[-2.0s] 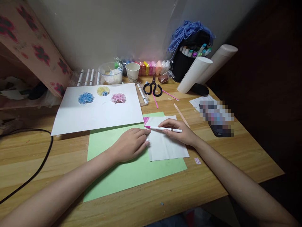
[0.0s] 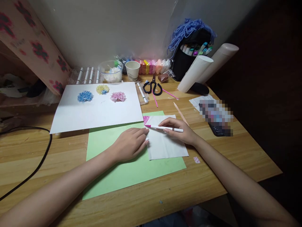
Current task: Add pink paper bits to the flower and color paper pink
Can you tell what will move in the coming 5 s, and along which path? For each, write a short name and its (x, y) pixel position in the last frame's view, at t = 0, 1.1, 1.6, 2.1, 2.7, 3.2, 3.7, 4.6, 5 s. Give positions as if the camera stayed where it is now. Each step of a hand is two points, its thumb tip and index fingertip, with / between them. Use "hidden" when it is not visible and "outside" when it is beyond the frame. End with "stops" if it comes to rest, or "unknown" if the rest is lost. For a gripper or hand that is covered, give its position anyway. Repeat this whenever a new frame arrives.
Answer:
white marker with pink tip: (165, 128) (168, 122) (174, 116) (183, 106) (192, 117) (166, 127) (166, 127) (169, 123) (170, 121)
right hand: (163, 130)/(159, 127) (167, 124)/(163, 121) (173, 116)/(167, 114) (175, 119)/(179, 119) (190, 113)/(180, 121) (166, 128)/(161, 125) (164, 129)/(160, 126) (168, 124)/(164, 121) (168, 122)/(164, 119)

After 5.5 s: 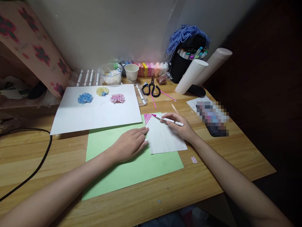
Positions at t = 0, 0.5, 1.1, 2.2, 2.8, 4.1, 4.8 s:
white marker with pink tip: (168, 120) (167, 124) (162, 128) (165, 122) (166, 119) (168, 122) (160, 128)
right hand: (166, 121)/(164, 118) (167, 124)/(163, 122) (161, 129)/(158, 127) (164, 123)/(162, 122) (166, 120)/(163, 118) (168, 122)/(164, 121) (161, 130)/(157, 127)

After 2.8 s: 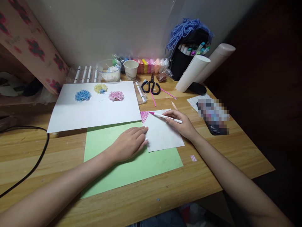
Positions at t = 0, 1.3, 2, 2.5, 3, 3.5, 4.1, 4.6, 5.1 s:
white marker with pink tip: (166, 117) (167, 121) (160, 127) (164, 120) (167, 116) (161, 127) (161, 127) (165, 121) (166, 117)
right hand: (165, 118)/(163, 116) (167, 120)/(163, 119) (160, 129)/(156, 126) (164, 121)/(161, 119) (166, 117)/(164, 114) (162, 128)/(158, 126) (161, 129)/(157, 127) (166, 122)/(162, 120) (167, 118)/(163, 116)

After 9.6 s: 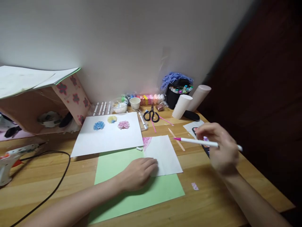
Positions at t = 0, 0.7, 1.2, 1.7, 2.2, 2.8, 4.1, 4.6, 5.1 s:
white marker with pink tip: hidden (167, 146) (161, 152) (163, 150) (164, 145) (164, 145) (165, 149) (163, 150) (160, 150)
white tissue with pink-colored corner: (162, 155) (162, 155) (162, 155) (162, 155) (162, 155) (162, 155) (162, 153) (161, 152) (158, 149)
left hand: (149, 174)/(158, 169) (148, 168)/(153, 163) (148, 164)/(152, 163) (148, 164)/(150, 165) (148, 163)/(150, 165) (147, 164)/(152, 162) (157, 176)/(157, 154) (155, 172)/(156, 156) (152, 167)/(152, 156)

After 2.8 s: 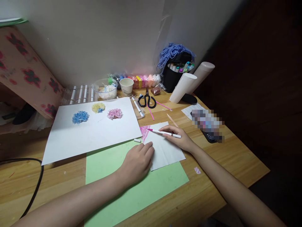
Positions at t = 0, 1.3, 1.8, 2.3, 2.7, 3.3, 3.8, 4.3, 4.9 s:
white marker with pink tip: (165, 133) (167, 138) (165, 139) (161, 139) (161, 140) (164, 134) (166, 128) (166, 128) (164, 136)
white tissue with pink-colored corner: (162, 145) (163, 143) (162, 142) (160, 139) stops
left hand: (148, 156)/(153, 153) (160, 168)/(158, 144) (158, 164)/(156, 147) (154, 160)/(152, 147) (152, 156)/(152, 148) stops
right hand: (163, 135)/(159, 131) (165, 138)/(161, 136) (163, 140)/(159, 138) (161, 142)/(157, 138) (160, 142)/(156, 138) (162, 135)/(159, 132) (165, 129)/(163, 127) (164, 129)/(162, 126) (164, 137)/(160, 134)

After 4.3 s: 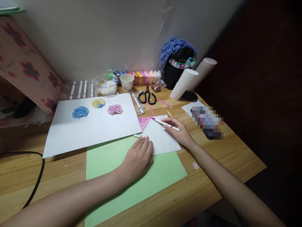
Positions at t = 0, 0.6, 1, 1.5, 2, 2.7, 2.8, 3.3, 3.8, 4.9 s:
white marker with pink tip: (166, 124) (164, 132) (160, 136) (164, 129) (168, 124) (167, 123) (167, 124) (164, 128) (165, 129) (160, 138)
right hand: (164, 125)/(162, 122) (163, 133)/(160, 130) (161, 139)/(156, 135) (164, 131)/(160, 128) (166, 125)/(164, 122) (166, 125)/(163, 122) (165, 126)/(163, 122) (163, 130)/(160, 127) (164, 131)/(161, 127) (160, 140)/(156, 137)

